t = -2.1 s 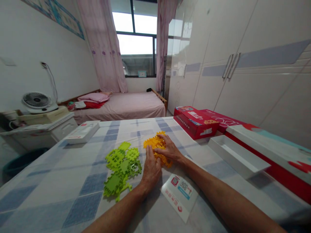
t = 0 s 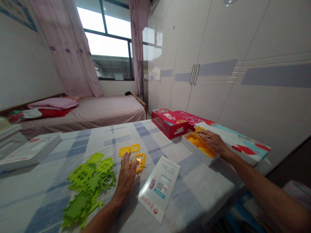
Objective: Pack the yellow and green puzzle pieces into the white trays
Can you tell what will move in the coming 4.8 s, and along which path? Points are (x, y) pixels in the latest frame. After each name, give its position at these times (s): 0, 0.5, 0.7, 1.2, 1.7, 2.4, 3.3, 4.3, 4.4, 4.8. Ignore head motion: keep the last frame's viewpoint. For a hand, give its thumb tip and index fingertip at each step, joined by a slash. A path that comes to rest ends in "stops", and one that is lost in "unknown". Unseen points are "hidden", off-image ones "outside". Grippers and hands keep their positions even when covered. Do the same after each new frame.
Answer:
large bunch of yellow puzzle pieces: (200, 141) (200, 144) (199, 143) (201, 144) (199, 144) (200, 144) hidden (201, 148) stops
small bunch of yellow puzzle pieces: (136, 157) (136, 157) (136, 157) (136, 157) (136, 157) (136, 157) (136, 157) (134, 158) (133, 158) (127, 151)
left hand: (134, 160)/(131, 153) (135, 160)/(133, 154) (136, 161)/(135, 155) (137, 161)/(137, 156) (137, 161)/(138, 157) (138, 161)/(138, 157) (133, 161)/(133, 155) (127, 159)/(127, 153) (124, 159)/(123, 153) (123, 158)/(121, 153)
right hand: (201, 134)/(196, 134) (205, 142)/(201, 141) (204, 148)/(199, 146) (207, 148)/(204, 150) (201, 139)/(196, 137) (203, 136)/(202, 136) unknown

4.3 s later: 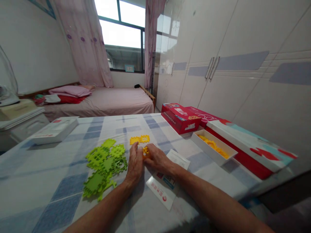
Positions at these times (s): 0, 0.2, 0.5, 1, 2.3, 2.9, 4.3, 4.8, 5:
small bunch of yellow puzzle pieces: (145, 148) (145, 147) (138, 140) (138, 142) (136, 143) (138, 141) (216, 144) (216, 144) (211, 142)
left hand: (139, 147)/(138, 142) (136, 147)/(135, 142) (135, 146)/(133, 141) (136, 146)/(134, 140) (133, 146)/(134, 141) unknown
right hand: (146, 159)/(146, 154) (147, 153)/(148, 151) (138, 140)/(142, 140) (136, 146)/(136, 135) (137, 146)/(136, 145) (141, 143)/(140, 142) (218, 145)/(217, 143) (216, 148)/(213, 141) (214, 144)/(210, 139)

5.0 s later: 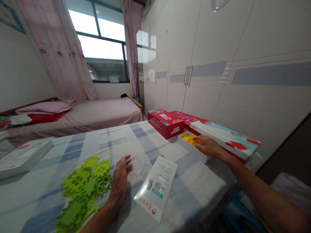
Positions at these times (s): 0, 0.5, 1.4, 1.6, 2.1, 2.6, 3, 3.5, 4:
white lid with QR code: (156, 186) (156, 186) (156, 186) (156, 186) (156, 186) (158, 185) (160, 183) (164, 178) (168, 180)
left hand: (124, 157)/(130, 157) (126, 158)/(131, 157) (127, 158)/(132, 157) (127, 158)/(133, 158) (127, 158)/(135, 158) (157, 190)/(156, 169) (163, 215)/(166, 176) (165, 198)/(173, 185) (165, 199)/(175, 187)
right hand: (197, 143)/(193, 139) (196, 144)/(193, 137) (195, 139)/(192, 138) (193, 137)/(191, 138) (184, 145)/(179, 140) (165, 176)/(162, 159) (166, 163)/(163, 158) (168, 163)/(165, 159) (171, 163)/(170, 163)

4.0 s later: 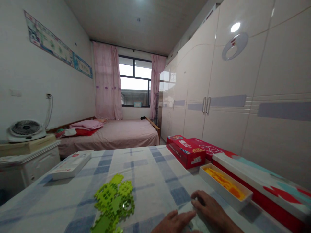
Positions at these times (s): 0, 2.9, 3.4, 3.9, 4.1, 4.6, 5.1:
white lid with QR code: (192, 221) hidden hidden (221, 179) stops
white lid with red logo: (72, 162) (72, 162) (76, 160) (115, 145) (157, 165) (170, 180) (122, 150)
white tray: (74, 170) (74, 170) (80, 164) (118, 151) (160, 173) (175, 189) (177, 196)
left hand: outside (84, 167)/(67, 159) (77, 168)/(64, 165) (109, 160)/(104, 151) (149, 185)/(145, 166) (165, 195)/(163, 186) (117, 167)/(119, 168)

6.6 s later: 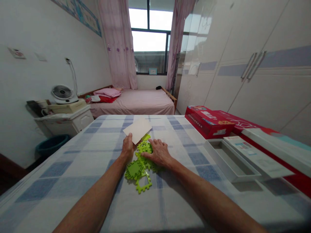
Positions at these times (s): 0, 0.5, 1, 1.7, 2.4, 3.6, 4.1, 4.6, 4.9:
white lid with red logo: (138, 130) (145, 131) (140, 131) (139, 130) (140, 131) (134, 129) stops
bunch of green puzzle pieces: (145, 148) (147, 149) (151, 147) (235, 146) (224, 152) stops
small bunch of green puzzle pieces: (154, 165) (154, 165) (154, 165) (154, 165) (154, 165) (151, 166) (180, 157) (245, 166) (238, 164)
left hand: (131, 134)/(135, 132) (135, 134)/(139, 131) (131, 134)/(133, 130) (131, 134)/(133, 130) (132, 134)/(134, 131) (126, 133)/(128, 130) stops
right hand: (142, 154)/(148, 141) (145, 156)/(151, 144) (150, 149)/(156, 141) (228, 142)/(237, 140) (225, 153)/(219, 150) (154, 177)/(150, 157) (176, 158)/(175, 147) (235, 154)/(230, 148) (235, 161)/(230, 158)

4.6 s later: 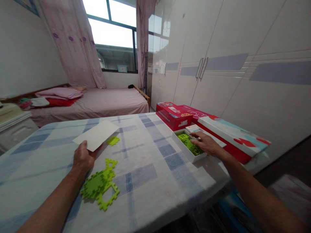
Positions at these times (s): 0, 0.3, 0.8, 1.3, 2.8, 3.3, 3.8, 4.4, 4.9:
white lid with red logo: (96, 135) (94, 135) (90, 135) (90, 135) hidden (91, 135) (92, 135) stops
bunch of green puzzle pieces: (97, 187) (97, 187) (97, 187) (98, 182) (96, 186) (140, 139) (167, 141) (191, 142) (189, 144)
left hand: (88, 141)/(88, 137) (87, 141)/(88, 137) (80, 142)/(83, 137) (80, 142)/(84, 137) unknown
right hand: (192, 139)/(189, 136) (193, 145)/(189, 143) (114, 209)/(108, 193) (122, 181)/(121, 184) (99, 190)/(98, 175) (138, 142)/(141, 137) unknown

